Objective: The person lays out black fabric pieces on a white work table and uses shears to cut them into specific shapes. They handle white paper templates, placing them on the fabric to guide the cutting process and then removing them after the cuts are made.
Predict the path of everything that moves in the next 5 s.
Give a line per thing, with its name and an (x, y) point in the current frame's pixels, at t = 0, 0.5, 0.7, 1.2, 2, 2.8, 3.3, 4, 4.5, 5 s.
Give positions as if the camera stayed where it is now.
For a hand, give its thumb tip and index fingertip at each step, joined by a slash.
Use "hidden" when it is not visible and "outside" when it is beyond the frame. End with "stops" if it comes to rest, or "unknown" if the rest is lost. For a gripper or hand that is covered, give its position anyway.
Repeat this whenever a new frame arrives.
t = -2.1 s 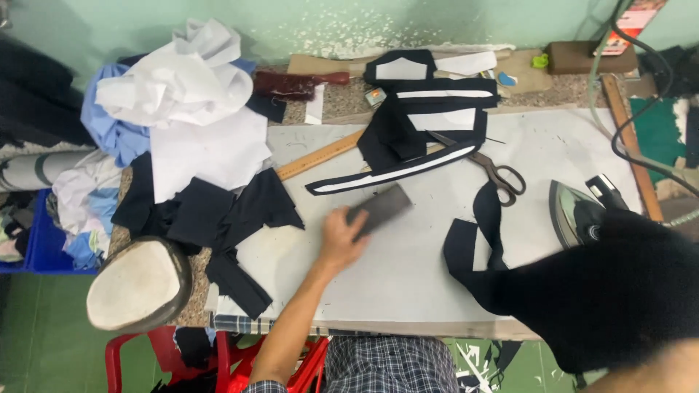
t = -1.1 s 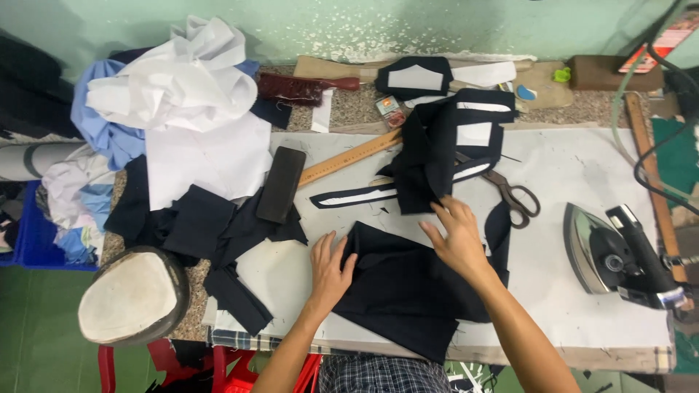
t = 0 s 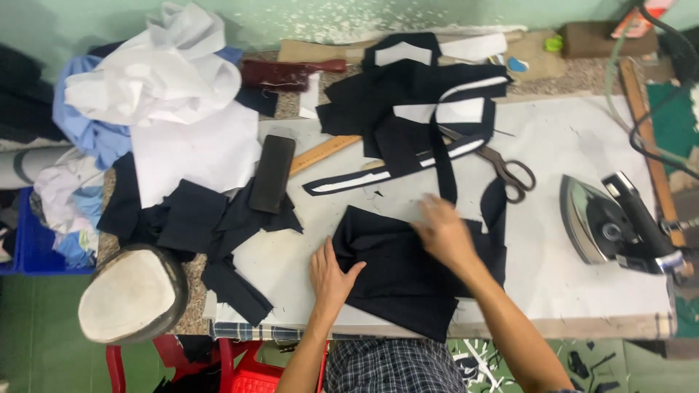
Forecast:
steam iron: (609, 224) (613, 225) (617, 205) (622, 190) stops
large black fabric panel: (402, 267) (339, 220) (336, 225) (336, 227) (474, 276) (429, 204) (425, 233) (469, 249) (468, 252) (457, 247)
left hand: (362, 261)/(329, 240) (258, 217)/(250, 232) (259, 237)/(221, 226) (306, 261)/(285, 243) (373, 253)/(364, 239) (217, 242)/(239, 206) (298, 283)/(299, 279) (349, 314)/(327, 311) (328, 270)/(324, 261) (367, 253)/(349, 227)
right hand: (419, 224)/(423, 201) (634, 213)/(645, 188) (645, 190)/(653, 164) (362, 212)/(369, 178) (625, 308)/(618, 309) outside (552, 302)/(558, 288) (565, 292)/(591, 275) (534, 289)/(554, 270) (605, 272)/(617, 275)

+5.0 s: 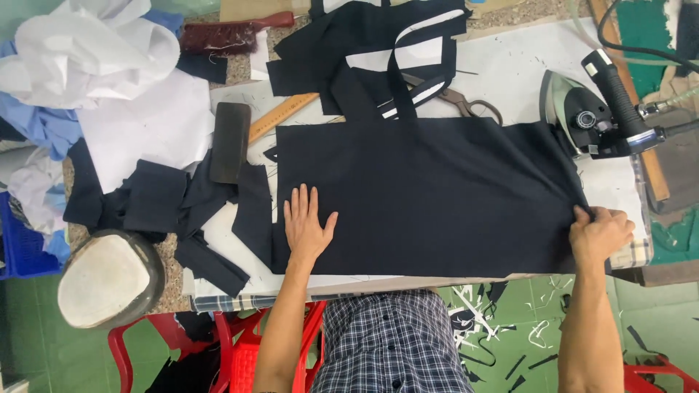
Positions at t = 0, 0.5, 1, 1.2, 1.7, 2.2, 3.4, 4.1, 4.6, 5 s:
large black fabric panel: (428, 196) (422, 197) (372, 198) (371, 196) (376, 197) (375, 198) (412, 198) (392, 192) (375, 188) (379, 192)
left hand: (334, 212)/(314, 188) (334, 211)/(314, 188) (336, 212)/(318, 190) (336, 212)/(317, 189) (333, 214)/(313, 192) (329, 216)/(310, 193) (331, 216)/(313, 192) (261, 255)/(251, 248) (233, 283)/(213, 281) (264, 259)/(250, 252)
right hand: (580, 205)/(592, 208) (555, 203)/(569, 213) (388, 243)/(387, 230) (405, 205)/(406, 191) (433, 180)/(438, 180) (499, 191)/(494, 199) (578, 174)/(581, 176) (418, 193)/(422, 190) (299, 222)/(309, 200) (428, 199)/(477, 174)

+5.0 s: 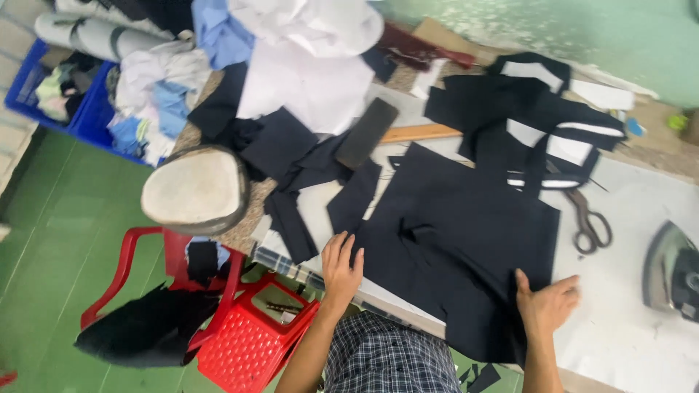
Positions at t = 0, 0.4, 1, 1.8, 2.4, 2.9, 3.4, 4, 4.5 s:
large black fabric panel: (464, 242) (411, 227) (386, 226) (398, 217) stops
black fabric piece with rounded end: hidden hidden (411, 170) (381, 133) (464, 271) (470, 270) (507, 284) (490, 285) (491, 283)
left hand: (362, 248)/(355, 236) (431, 281)/(426, 266) (406, 219)/(411, 199) (308, 246)/(313, 238) (367, 244)/(371, 232) (428, 256)/(421, 246) (442, 262)/(450, 260) (457, 297)/(460, 269) (456, 297)/(459, 267)
right hand: (517, 274)/(579, 277) (436, 316)/(423, 306) (400, 214)/(404, 196) (388, 124)/(394, 134) (547, 300)/(587, 311) (533, 268)/(540, 273) (580, 313)/(600, 304) (554, 302)/(563, 313) (566, 303)/(576, 311)

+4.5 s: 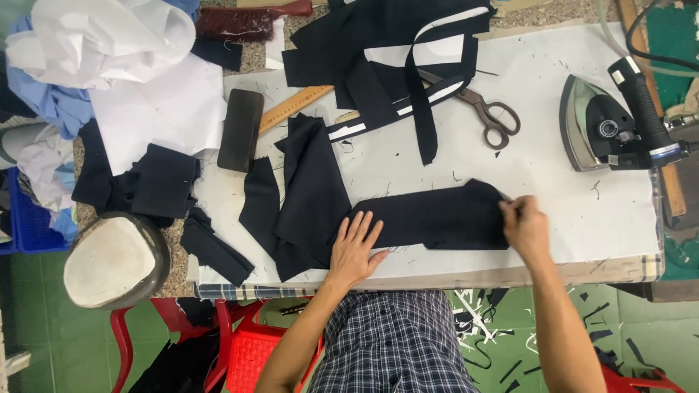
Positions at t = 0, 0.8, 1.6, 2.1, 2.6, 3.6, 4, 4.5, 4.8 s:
tailor's shears: (479, 105) (479, 105) (479, 105) (479, 105) (479, 105) (479, 105) (479, 105) (478, 102) (498, 145)
large black fabric panel: (311, 196) (277, 142) (268, 150) stops
black fabric piece with rounded end: (428, 217) (438, 202) (373, 201) (378, 211) (415, 210) (366, 201) (363, 202) stops
tapered black fabric offcut: hidden hidden hidden hidden (515, 206) (491, 203) (490, 204) (482, 213) (482, 213)
left hand: (389, 251)/(382, 221) (262, 169)/(243, 150) (313, 221)/(304, 220) (222, 225)/(233, 219) (400, 246)/(401, 244) (357, 232)/(340, 207) (379, 257)/(369, 225) (338, 247)/(314, 225) (342, 232)/(330, 207)
right hand: (503, 204)/(515, 207) (404, 226)/(395, 203) (438, 183)/(450, 187) (514, 197)/(512, 175) (598, 221)/(596, 202) (414, 204)/(429, 187) (480, 237)/(488, 217) (504, 127)/(499, 103) (496, 182)/(524, 154)

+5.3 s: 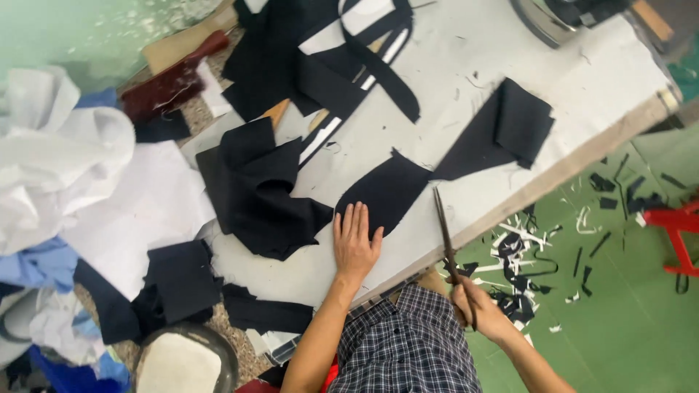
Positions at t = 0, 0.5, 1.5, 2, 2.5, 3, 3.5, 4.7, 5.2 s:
tailor's shears: (451, 262) (435, 231) (482, 27) stops
tapered black fabric offcut: (502, 131) (502, 131) (491, 141) (418, 75) (260, 143) (269, 126) (267, 124) (257, 91) (257, 91)
white template on black backing: (321, 39) (321, 39) (321, 39) (321, 39) (321, 39) (321, 39) (321, 39) (321, 39) (315, 72)
left hand: (381, 227)/(365, 206) (382, 231)/(366, 210) (385, 221)/(358, 218) (376, 236)/(350, 229) (332, 241)/(304, 239) (332, 234)/(308, 234) (336, 233)/(305, 233) (346, 175)/(322, 156) (319, 200)/(290, 186)
right hand: (453, 287)/(442, 286) (427, 248)/(422, 263) (480, 111)/(476, 84) (434, 80)/(440, 69) (206, 146)/(201, 123) (190, 124)/(177, 114) (240, 94)/(239, 93) (323, 91)/(325, 45) (324, 88)/(312, 82)

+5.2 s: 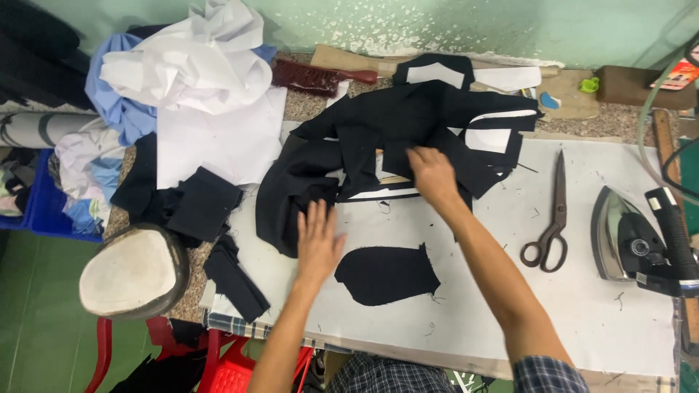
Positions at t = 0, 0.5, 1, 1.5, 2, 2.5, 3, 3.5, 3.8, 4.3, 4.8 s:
tailor's shears: (557, 222) (557, 222) (557, 222) (557, 222) (539, 234) (456, 361) (412, 327) (413, 317) (420, 313) (460, 268) (449, 259)
black fabric piece with rounded end: (388, 274) (388, 274) (388, 274) (391, 273) (370, 273) (368, 271) (366, 267) (364, 267) stops
white template on black backing: (417, 148) (395, 164) (385, 301) (386, 273) (365, 273) (366, 272) (370, 271) stops
left hand: (345, 234)/(335, 208) (348, 295)/(337, 271) (361, 295)/(361, 278) (352, 261)/(341, 250) (330, 273)/(314, 264) (394, 313)/(375, 279) (391, 307)/(374, 276) (391, 307)/(373, 276) (390, 305)/(373, 276) (415, 304)/(381, 285) (417, 295)/(379, 280)
right hand: (413, 163)/(409, 153) (410, 157)/(403, 157) (421, 283)/(402, 295) (495, 259)/(497, 246) (530, 264)/(536, 260) outside/(455, 383) (413, 366)/(406, 353) (412, 351)/(410, 334) (425, 346)/(419, 347) (484, 284)/(485, 287) (473, 275)/(478, 276)

